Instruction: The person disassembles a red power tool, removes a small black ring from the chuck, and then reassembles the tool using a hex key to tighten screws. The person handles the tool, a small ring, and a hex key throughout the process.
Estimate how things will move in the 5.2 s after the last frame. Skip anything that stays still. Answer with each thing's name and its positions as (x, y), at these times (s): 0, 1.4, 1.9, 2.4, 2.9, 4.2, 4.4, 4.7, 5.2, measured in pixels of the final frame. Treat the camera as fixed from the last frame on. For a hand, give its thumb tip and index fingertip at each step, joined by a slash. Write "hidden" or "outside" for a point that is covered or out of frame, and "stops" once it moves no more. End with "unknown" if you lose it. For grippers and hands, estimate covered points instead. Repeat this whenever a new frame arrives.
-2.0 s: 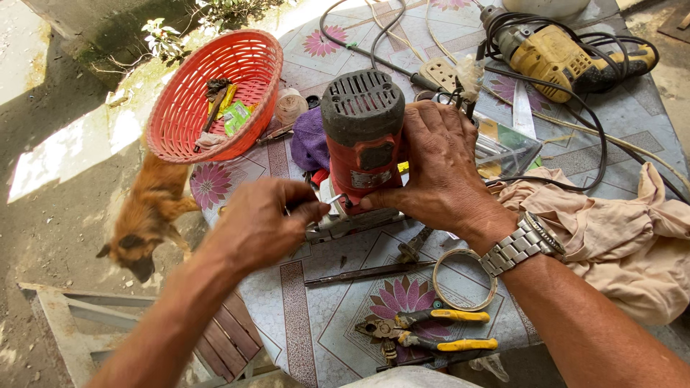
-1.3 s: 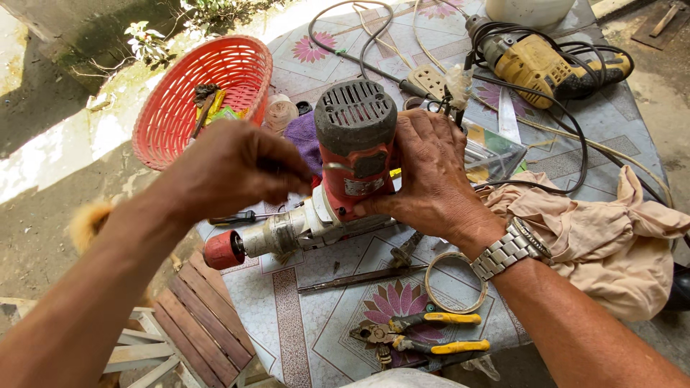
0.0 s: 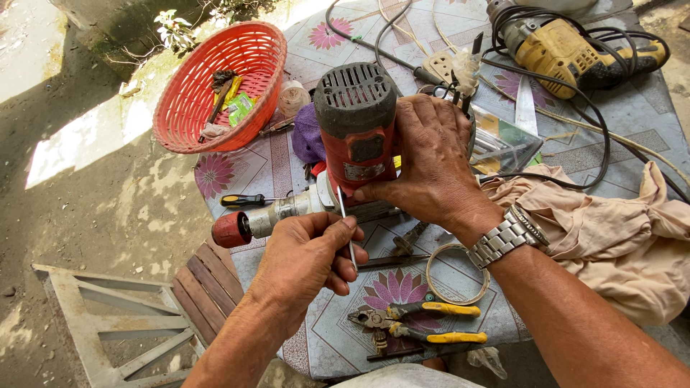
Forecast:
silver hex key: (347, 227) (319, 190) (321, 170) (310, 181) (319, 225) (371, 207) (370, 214) (327, 205) (323, 168)
left hand: (348, 218)/(359, 240) (305, 196)/(310, 199) (306, 163)/(315, 162) (293, 200)/(298, 201) (321, 233)/(334, 246) (368, 198)/(394, 215) (361, 204)/(386, 225) (329, 211)/(329, 233) (311, 156)/(319, 157)
right hand: (354, 203)/(380, 112) (367, 202)/(381, 105) (367, 201)/(377, 110) (367, 202)/(376, 108) (368, 205)/(376, 107) (371, 197)/(382, 110) (369, 201)/(383, 109) stops

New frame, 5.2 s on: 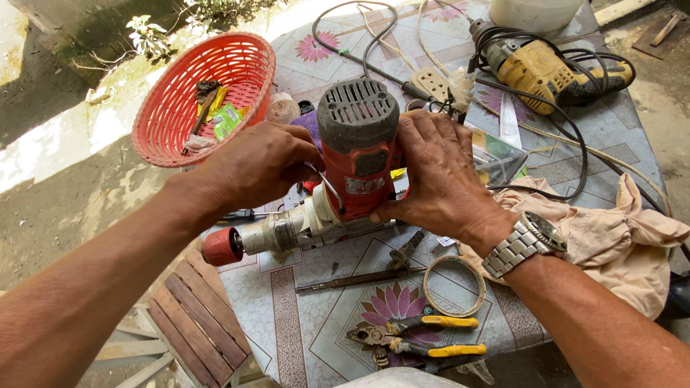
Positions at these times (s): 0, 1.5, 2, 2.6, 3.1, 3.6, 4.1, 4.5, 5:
silver hex key: (327, 183) (294, 186) (350, 239) (383, 243) (394, 242) (419, 230) (427, 218) (435, 218) (427, 227)
left hand: (316, 171)/(323, 172) (285, 205)/(294, 203) (351, 253)/(360, 254) (382, 232)/(394, 246) (392, 230)/(401, 247) (412, 220)/(431, 231) (426, 215)/(450, 217) (425, 210)/(448, 210) (422, 218)/(442, 226)
right hand: (374, 222)/(385, 123) (367, 229)/(382, 138) (386, 221)/(387, 146) (388, 219)/(395, 146) (391, 217)/(398, 148) (399, 205)/(402, 149) (396, 207)/(381, 151) (391, 211)/(375, 155) (385, 208)/(373, 157)

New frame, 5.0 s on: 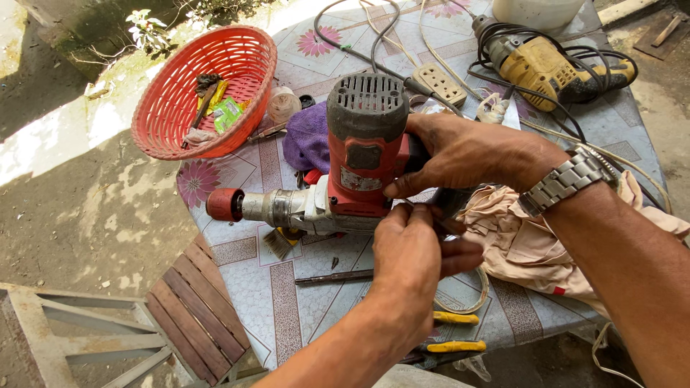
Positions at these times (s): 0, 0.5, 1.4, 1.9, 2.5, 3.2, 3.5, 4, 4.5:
silver hex key: (429, 219) (363, 191) (363, 223) (417, 227) (417, 221) (421, 220) (385, 212) (365, 188) (381, 235)
left hand: (424, 209)/(444, 218) (341, 193)/(343, 189) (368, 228)/(368, 243) (420, 219)/(426, 233) (421, 220)/(431, 225) (415, 213)/(432, 224) (386, 217)/(391, 235) (330, 193)/(347, 186) (387, 228)/(389, 242)
right hand: (387, 198)/(375, 147) (394, 210)/(377, 143) (393, 215)/(374, 137) (402, 204)/(378, 130) (403, 203)/(381, 132) (402, 202)/(382, 130) (395, 217)/(382, 132) stops

